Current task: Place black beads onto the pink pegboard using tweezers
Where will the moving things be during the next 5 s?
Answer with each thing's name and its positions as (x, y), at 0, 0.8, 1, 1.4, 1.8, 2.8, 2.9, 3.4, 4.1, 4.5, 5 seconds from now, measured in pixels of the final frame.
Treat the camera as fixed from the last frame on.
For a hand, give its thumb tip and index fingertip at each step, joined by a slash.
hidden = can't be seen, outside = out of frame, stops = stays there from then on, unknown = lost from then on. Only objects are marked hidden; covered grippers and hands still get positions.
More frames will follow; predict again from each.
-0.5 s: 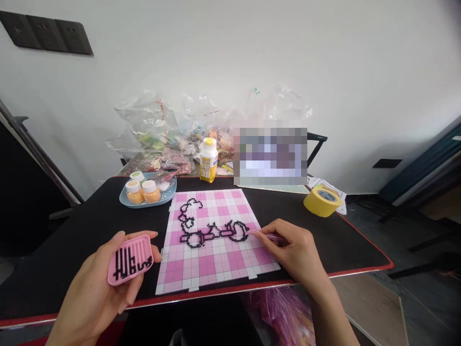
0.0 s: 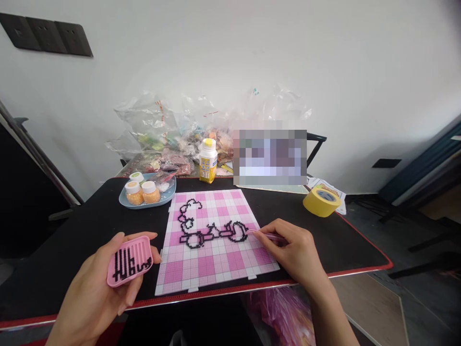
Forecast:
pink tweezers: (267, 234) (267, 233) (265, 230) (263, 227) (263, 225) (259, 219) (259, 219) (255, 221) stops
right hand: (256, 230)/(259, 239) (256, 230)/(261, 238) (254, 226)/(258, 234) (252, 223)/(257, 230) (252, 222)/(256, 229) (250, 216)/(257, 223) (250, 216)/(257, 223) (244, 217)/(251, 224) (242, 217)/(250, 224) (242, 218)/(250, 225) (242, 221)/(250, 226)

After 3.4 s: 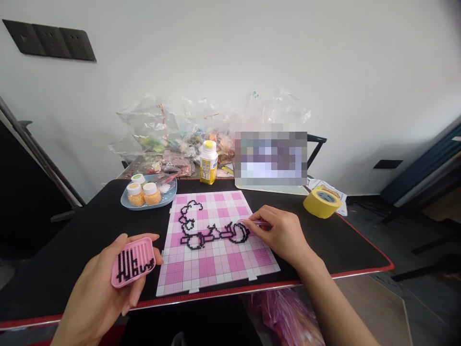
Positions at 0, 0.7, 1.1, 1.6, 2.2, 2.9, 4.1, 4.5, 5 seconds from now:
right hand: (244, 218)/(251, 225) (243, 218)/(250, 225) (243, 219)/(250, 226) (243, 222)/(251, 227) (244, 226)/(250, 231) (245, 230)/(249, 234) (242, 227)/(248, 232) stops

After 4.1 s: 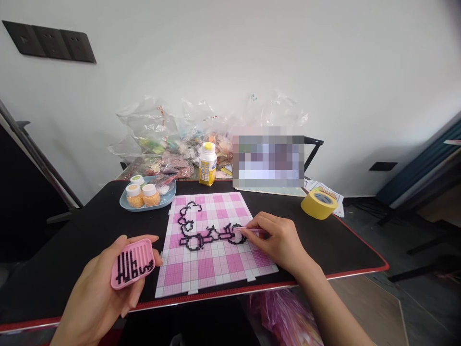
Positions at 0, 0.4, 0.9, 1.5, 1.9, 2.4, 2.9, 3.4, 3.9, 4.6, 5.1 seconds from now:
pink tweezers: (253, 230) (253, 229) (252, 229) (250, 228) (249, 224) (249, 224) (246, 216) (246, 222) stops
right hand: (241, 228)/(247, 233) (241, 227)/(247, 233) (241, 227)/(247, 233) (238, 226)/(245, 231) (238, 222)/(244, 227) (237, 222)/(245, 227) (237, 215)/(245, 220) (237, 221)/(244, 225) stops

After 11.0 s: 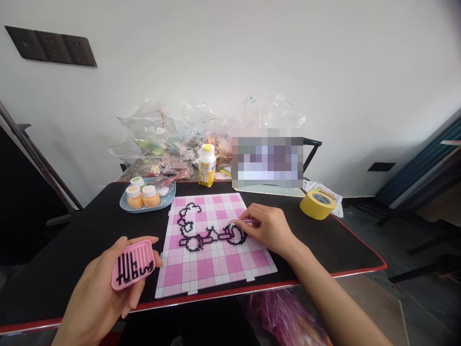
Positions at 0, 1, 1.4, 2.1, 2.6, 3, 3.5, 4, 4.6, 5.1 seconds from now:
pink ridged bead tray: (133, 265) (133, 266) (133, 265) (133, 266) (133, 266) (133, 266) (133, 265) (133, 266) (131, 258) (155, 237)
pink tweezers: (246, 221) (247, 219) (247, 219) (247, 219) (246, 218) (246, 218) (245, 219) (243, 219) (240, 221) (238, 212)
left hand: (138, 235)/(153, 240) (138, 237)/(152, 240) (137, 236)/(151, 239) (140, 235)/(153, 238) (136, 235)/(152, 239) (136, 236)/(151, 240) (137, 236)/(152, 240) (140, 235)/(154, 240) (132, 227)/(154, 232) (166, 209)/(180, 226)
right hand: (235, 218)/(243, 224) (236, 217)/(244, 223) (236, 217)/(244, 223) (238, 217)/(245, 222) (237, 217)/(245, 222) (237, 217)/(245, 222) (236, 217)/(243, 222) (234, 217)/(242, 222) (231, 219)/(239, 223) (229, 213)/(237, 216)

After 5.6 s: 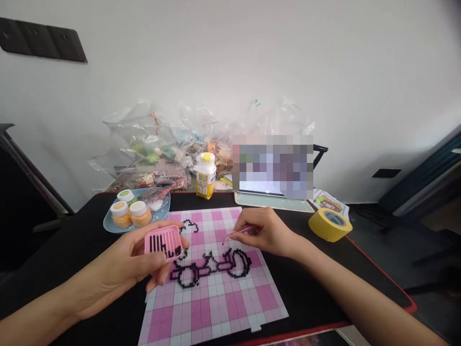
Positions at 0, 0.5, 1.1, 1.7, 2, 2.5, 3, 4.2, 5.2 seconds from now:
pink ridged bead tray: (164, 245) (188, 250) (190, 255) (197, 252) (208, 247) (203, 247) (203, 251) (206, 243) (207, 249)
left hand: (178, 254)/(184, 236) (206, 262)/(205, 238) (199, 268)/(204, 239) (212, 262)/(211, 242) (220, 256)/(220, 233) (214, 257)/(210, 228) (207, 259)/(214, 231) (204, 254)/(224, 249) (216, 266)/(212, 224)

